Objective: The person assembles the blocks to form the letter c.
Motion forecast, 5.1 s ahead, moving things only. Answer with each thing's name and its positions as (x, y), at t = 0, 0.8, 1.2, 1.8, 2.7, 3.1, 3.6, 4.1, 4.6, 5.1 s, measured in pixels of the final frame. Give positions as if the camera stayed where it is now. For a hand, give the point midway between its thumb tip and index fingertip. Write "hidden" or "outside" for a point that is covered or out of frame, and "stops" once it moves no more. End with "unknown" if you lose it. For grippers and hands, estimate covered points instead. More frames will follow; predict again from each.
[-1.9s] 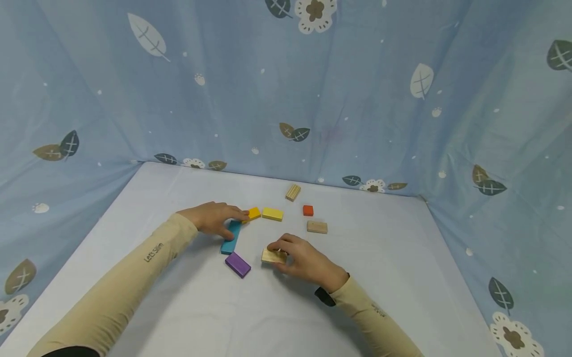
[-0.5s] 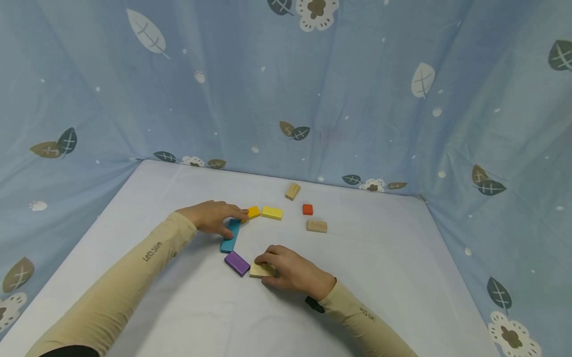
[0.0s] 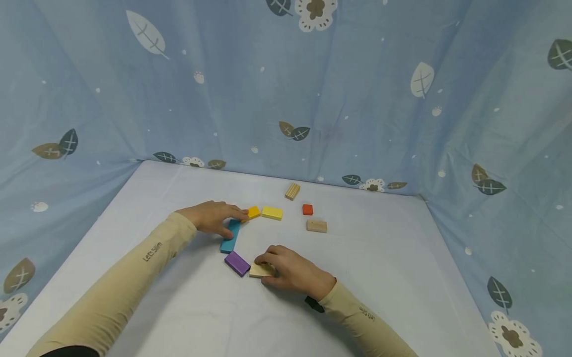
right hand: (255, 276) (263, 261) (272, 250) (288, 237) (303, 227) (308, 226) stops

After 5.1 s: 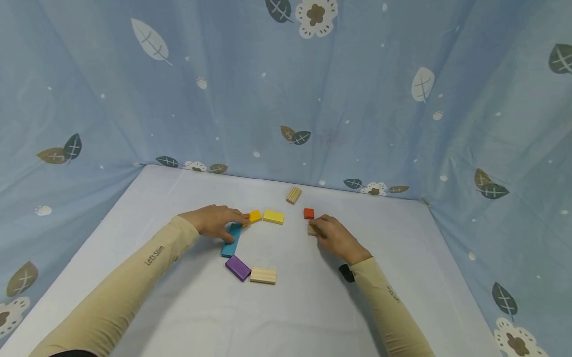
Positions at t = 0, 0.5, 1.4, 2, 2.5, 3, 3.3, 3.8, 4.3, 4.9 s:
tan wooden block: (316, 229) (314, 226) (296, 224) stops
right hand: (313, 232) (307, 228) (290, 224) (288, 225) (288, 225) (293, 219) (295, 214) (297, 211) (296, 205) (293, 197)

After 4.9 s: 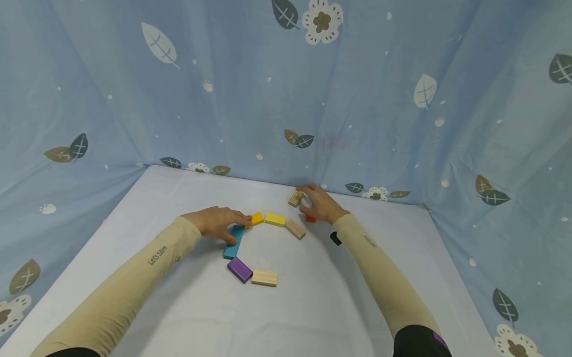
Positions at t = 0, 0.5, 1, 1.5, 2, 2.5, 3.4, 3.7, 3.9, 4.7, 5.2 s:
striped wooden block: (296, 199) (295, 199) (296, 202) (295, 202) (300, 197) (304, 200) (311, 222) (310, 232) (309, 237) (298, 260) (293, 270)
right hand: (296, 200) (291, 203) (291, 206) (291, 207) (294, 202) (300, 205) (306, 226) (305, 237) (305, 244) (294, 267) (287, 278)

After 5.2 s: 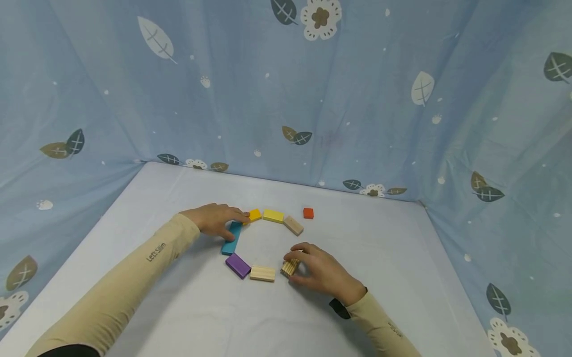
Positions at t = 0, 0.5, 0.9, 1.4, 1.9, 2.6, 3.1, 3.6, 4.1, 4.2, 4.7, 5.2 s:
right hand: (285, 274) (288, 271) (284, 272) (284, 274) (283, 276) (299, 246) (308, 219) (309, 205) (306, 203) (305, 204) (304, 209) (306, 216)

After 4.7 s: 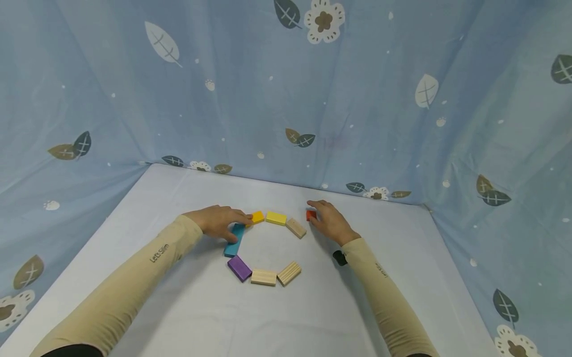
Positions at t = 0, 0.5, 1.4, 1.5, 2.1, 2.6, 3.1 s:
small red block: (311, 215) (313, 217) (316, 216) (316, 219) (303, 250) (300, 257) (300, 259)
right hand: (307, 212) (309, 219) (314, 219) (313, 222) (299, 253) (295, 259) (295, 263)

